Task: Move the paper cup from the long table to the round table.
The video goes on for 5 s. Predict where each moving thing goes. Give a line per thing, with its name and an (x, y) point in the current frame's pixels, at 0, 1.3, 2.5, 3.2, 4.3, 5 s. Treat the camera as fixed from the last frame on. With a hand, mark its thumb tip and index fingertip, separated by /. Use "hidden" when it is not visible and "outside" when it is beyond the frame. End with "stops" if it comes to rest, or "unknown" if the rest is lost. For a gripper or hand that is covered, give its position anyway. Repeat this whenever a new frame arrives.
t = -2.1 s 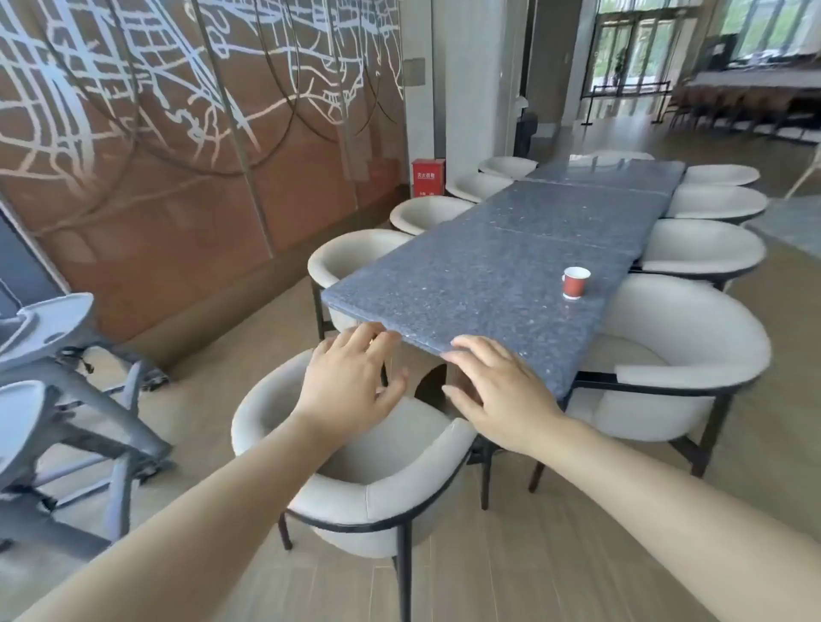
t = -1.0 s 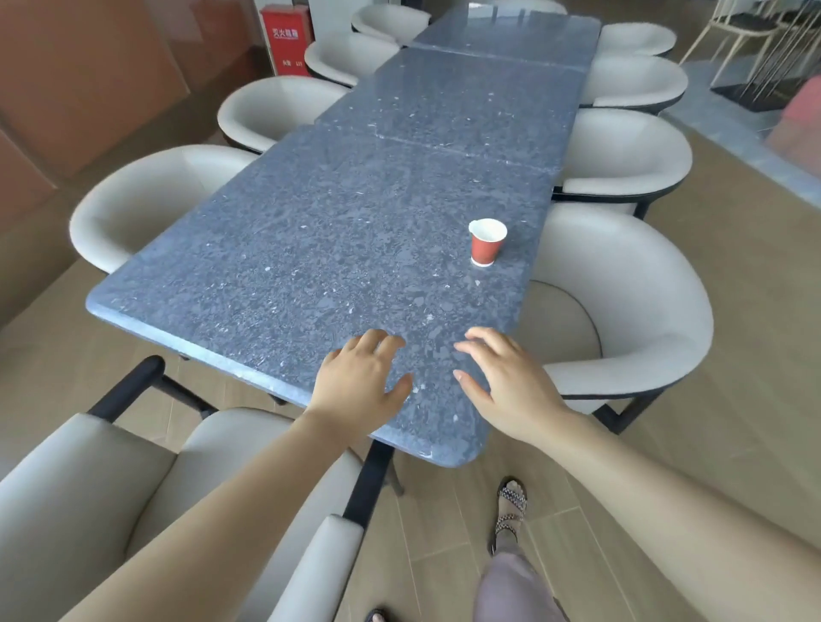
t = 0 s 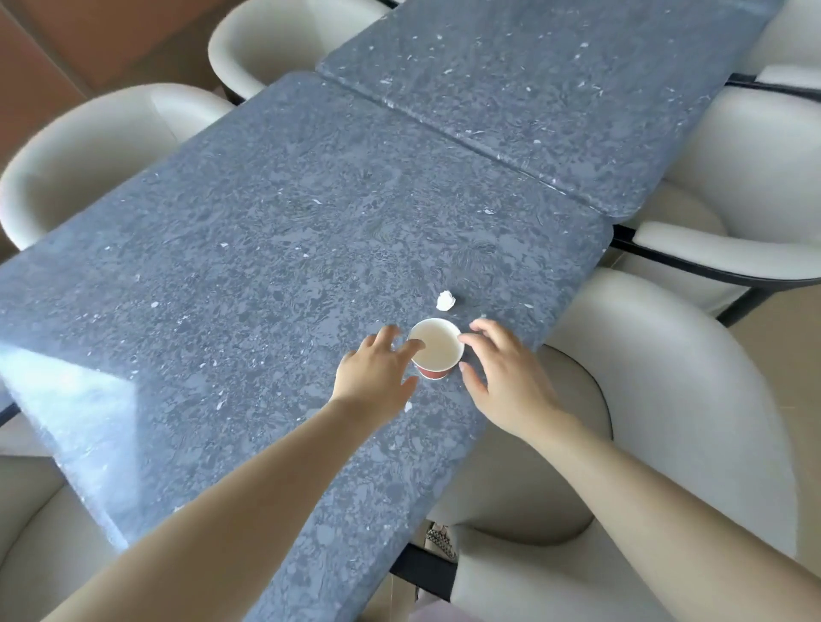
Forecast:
red paper cup: (435, 348) (359, 371) (289, 413) (304, 446) outside hidden
crumpled white paper ball: (445, 300) (386, 344) (296, 415) hidden hidden hidden
tiny white paper scrap: hidden hidden (361, 404) (296, 456) hidden hidden
left hand: (416, 374)/(420, 339) (346, 392)/(342, 379) (275, 447)/(269, 441) (282, 478)/(282, 460) outside unknown
right hand: (466, 365)/(463, 340) (377, 352)/(370, 331) (362, 402)/(366, 394) (302, 452)/(300, 454) outside unknown

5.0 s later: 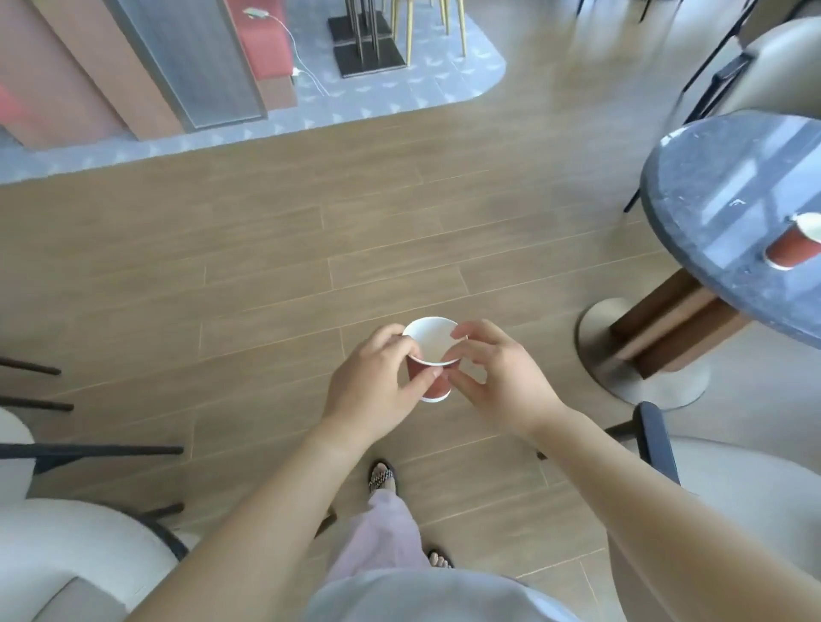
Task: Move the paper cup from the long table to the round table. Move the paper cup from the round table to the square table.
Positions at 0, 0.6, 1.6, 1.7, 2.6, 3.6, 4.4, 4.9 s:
red paper cup: (432, 357) (508, 189) (754, 152) (765, 150) (805, 148) (800, 162) (809, 168) (810, 170)
red paper cup: (795, 241) (795, 241) (795, 241) (795, 241) (817, 233) (808, 193) (815, 190) (815, 190)
left hand: (436, 368)/(417, 363) (497, 193)/(495, 190) (739, 152)/(741, 149) (750, 150)/(751, 146) (792, 139)/(793, 143) (784, 153)/(811, 154) (806, 171)/outside (804, 171)/outside
right hand: (451, 371)/(446, 362) (513, 204)/(515, 200) (773, 175)/(782, 154) (787, 183)/(799, 163) (811, 221)/(802, 222) (820, 182)/(820, 186) (803, 230)/(811, 212) (800, 227)/(794, 227)

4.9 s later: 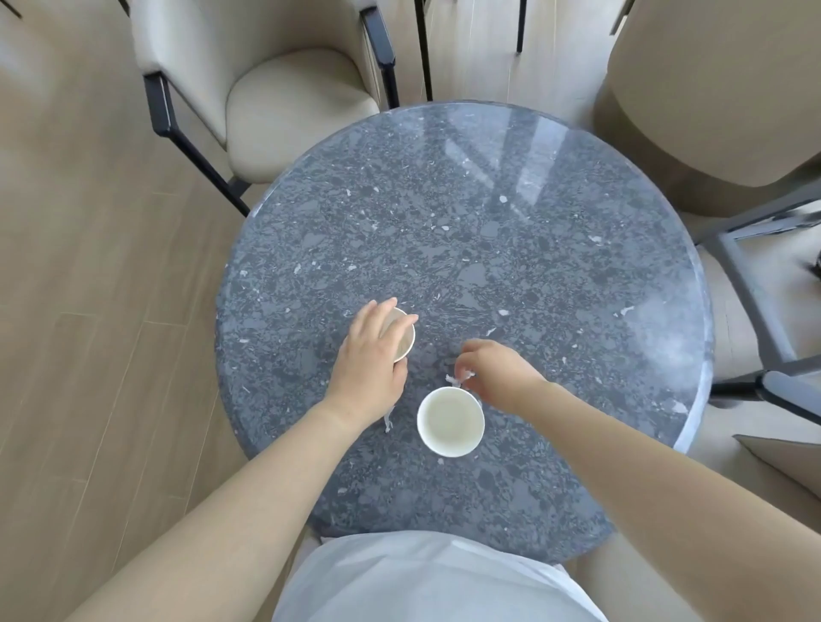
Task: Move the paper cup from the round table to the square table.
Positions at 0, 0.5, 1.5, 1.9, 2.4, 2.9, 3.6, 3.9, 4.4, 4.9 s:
red paper cup: (400, 335) (384, 351) (384, 351) (384, 351) (385, 352) (390, 390) (179, 481) outside outside outside
red paper cup: (450, 422) (450, 422) (450, 422) (450, 422) (446, 419) (444, 395) (199, 449) outside outside outside
twisted white paper scraps: (458, 377) (435, 396) hidden hidden hidden hidden hidden hidden hidden hidden
thin white paper scrap: (387, 422) (387, 422) (398, 408) hidden hidden hidden hidden hidden hidden hidden
left hand: (400, 353)/(413, 314) (384, 392)/(392, 357) (397, 414)/(410, 406) (439, 406)/(465, 399) (386, 391)/(392, 352) (390, 399)/(395, 390) (167, 464)/(183, 455) outside outside outside
right hand: (465, 379)/(459, 377) (442, 403)/(434, 396) (490, 429)/(468, 416) (500, 426)/(486, 391) (471, 441)/(452, 414) (462, 405)/(458, 399) (205, 470)/(215, 458) (8, 524)/(15, 514) outside outside

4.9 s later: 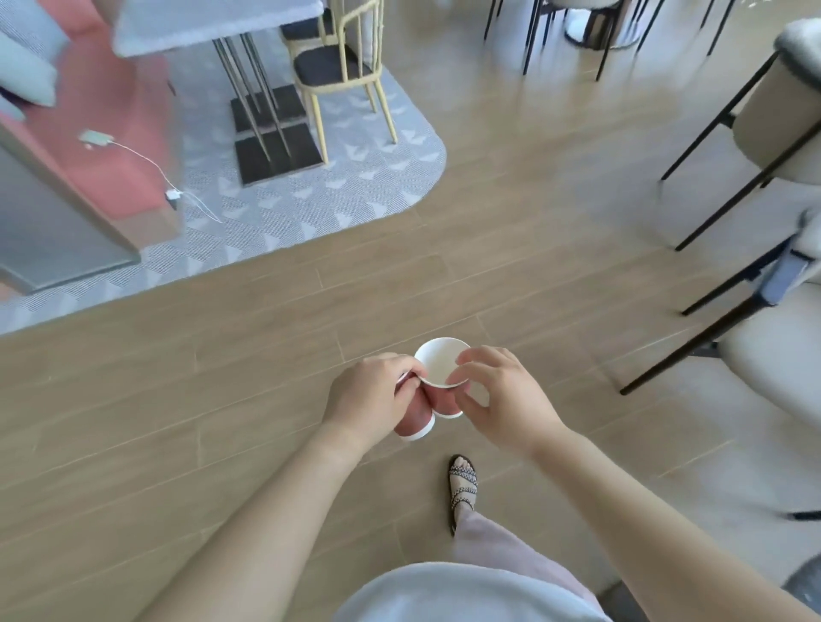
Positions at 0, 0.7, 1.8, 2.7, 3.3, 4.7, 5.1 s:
red paper cup: (412, 408) (361, 224) (479, 88) (725, 50) (802, 26) outside outside
red paper cup: (444, 375) (378, 203) (502, 86) (753, 58) outside outside outside
left hand: (412, 377)/(426, 374) (356, 200)/(365, 202) (484, 76)/(492, 80) (748, 34)/(750, 42) (815, 14)/outside outside outside
right hand: (462, 391)/(449, 382) (392, 202)/(383, 203) (499, 82)/(502, 88) (750, 54)/(752, 50) outside outside outside

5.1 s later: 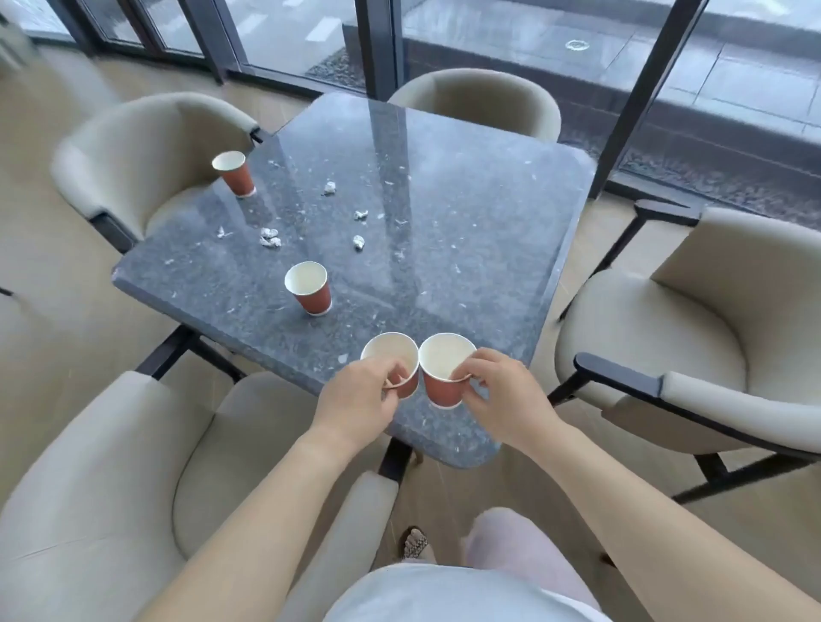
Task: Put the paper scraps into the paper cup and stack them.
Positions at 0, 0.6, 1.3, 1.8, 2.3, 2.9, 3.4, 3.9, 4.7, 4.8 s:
red paper cup: (391, 363) (372, 270) (373, 255) stops
red paper cup: (446, 368) (413, 253) (397, 238) (406, 240) stops
crumpled white paper ball: (358, 241) (358, 241) (358, 241) (357, 240) (358, 262) hidden hidden hidden hidden hidden
crumpled white paper ball: (330, 189) (330, 189) (330, 189) (330, 189) (330, 189) (325, 196) (335, 215) (393, 210) hidden hidden
pair of crumpled paper wads: (269, 237) (269, 237) (269, 237) (269, 237) (269, 237) (274, 236) (304, 238) (364, 225) hidden hidden
left hand: (388, 390)/(404, 379) (377, 277)/(386, 267) (391, 247)/(383, 245) (357, 220)/(357, 218) (360, 239)/(359, 231) (282, 231)/(274, 225) (305, 235)/(307, 227) (367, 220)/(369, 211) (385, 249)/(383, 235) (389, 254)/(385, 241)
right hand: (463, 387)/(451, 381) (425, 250)/(416, 253) (404, 235)/(402, 234) (376, 206)/(371, 207) (360, 214)/(350, 218) (323, 200)/(314, 194) (332, 213)/(327, 218) (387, 209)/(378, 211) (413, 236)/(403, 233) (412, 240)/(401, 235)

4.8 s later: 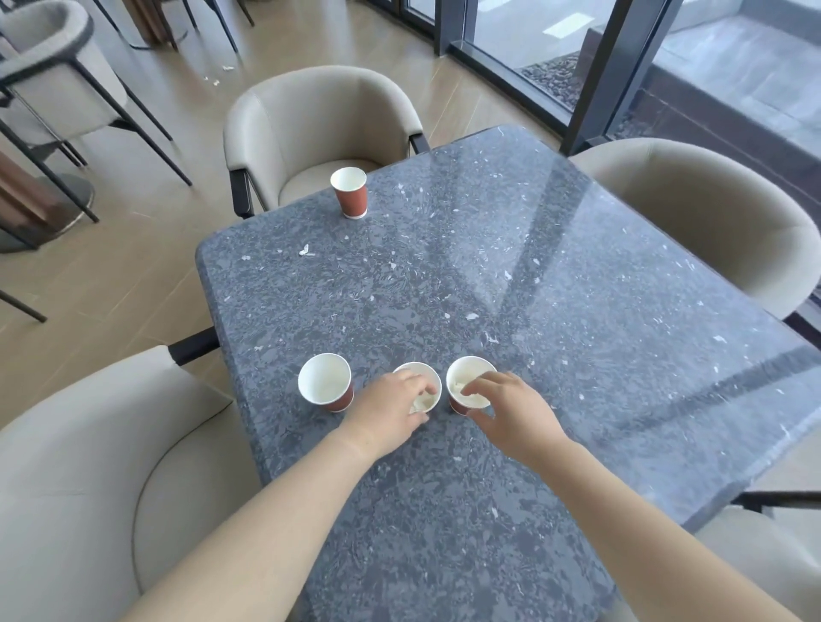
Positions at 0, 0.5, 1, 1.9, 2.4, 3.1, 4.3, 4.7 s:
red paper cup: (421, 386) (402, 378) (304, 347) (337, 321) (337, 296) (337, 296) (327, 245) (326, 226)
red paper cup: (471, 383) (460, 380) (421, 382) (405, 337) (380, 266) (373, 252) (359, 169) (345, 161)
red paper cup: (326, 382) (326, 382) (326, 382) (326, 382) hidden hidden (331, 265) (329, 244)
left hand: (428, 411)/(435, 388) (397, 390)/(408, 389) (298, 372)/(311, 360) (326, 337)/(347, 328) (310, 243)/(310, 244) (312, 266)/(317, 266) (333, 256)/(320, 220) (330, 236)/(323, 205)
right hand: (470, 407)/(461, 389) (455, 399)/(449, 396) (417, 398)/(406, 392) (402, 346)/(391, 340) (380, 278)/(372, 274) (373, 263)/(365, 258) (358, 177)/(353, 176) (348, 166)/(343, 166)

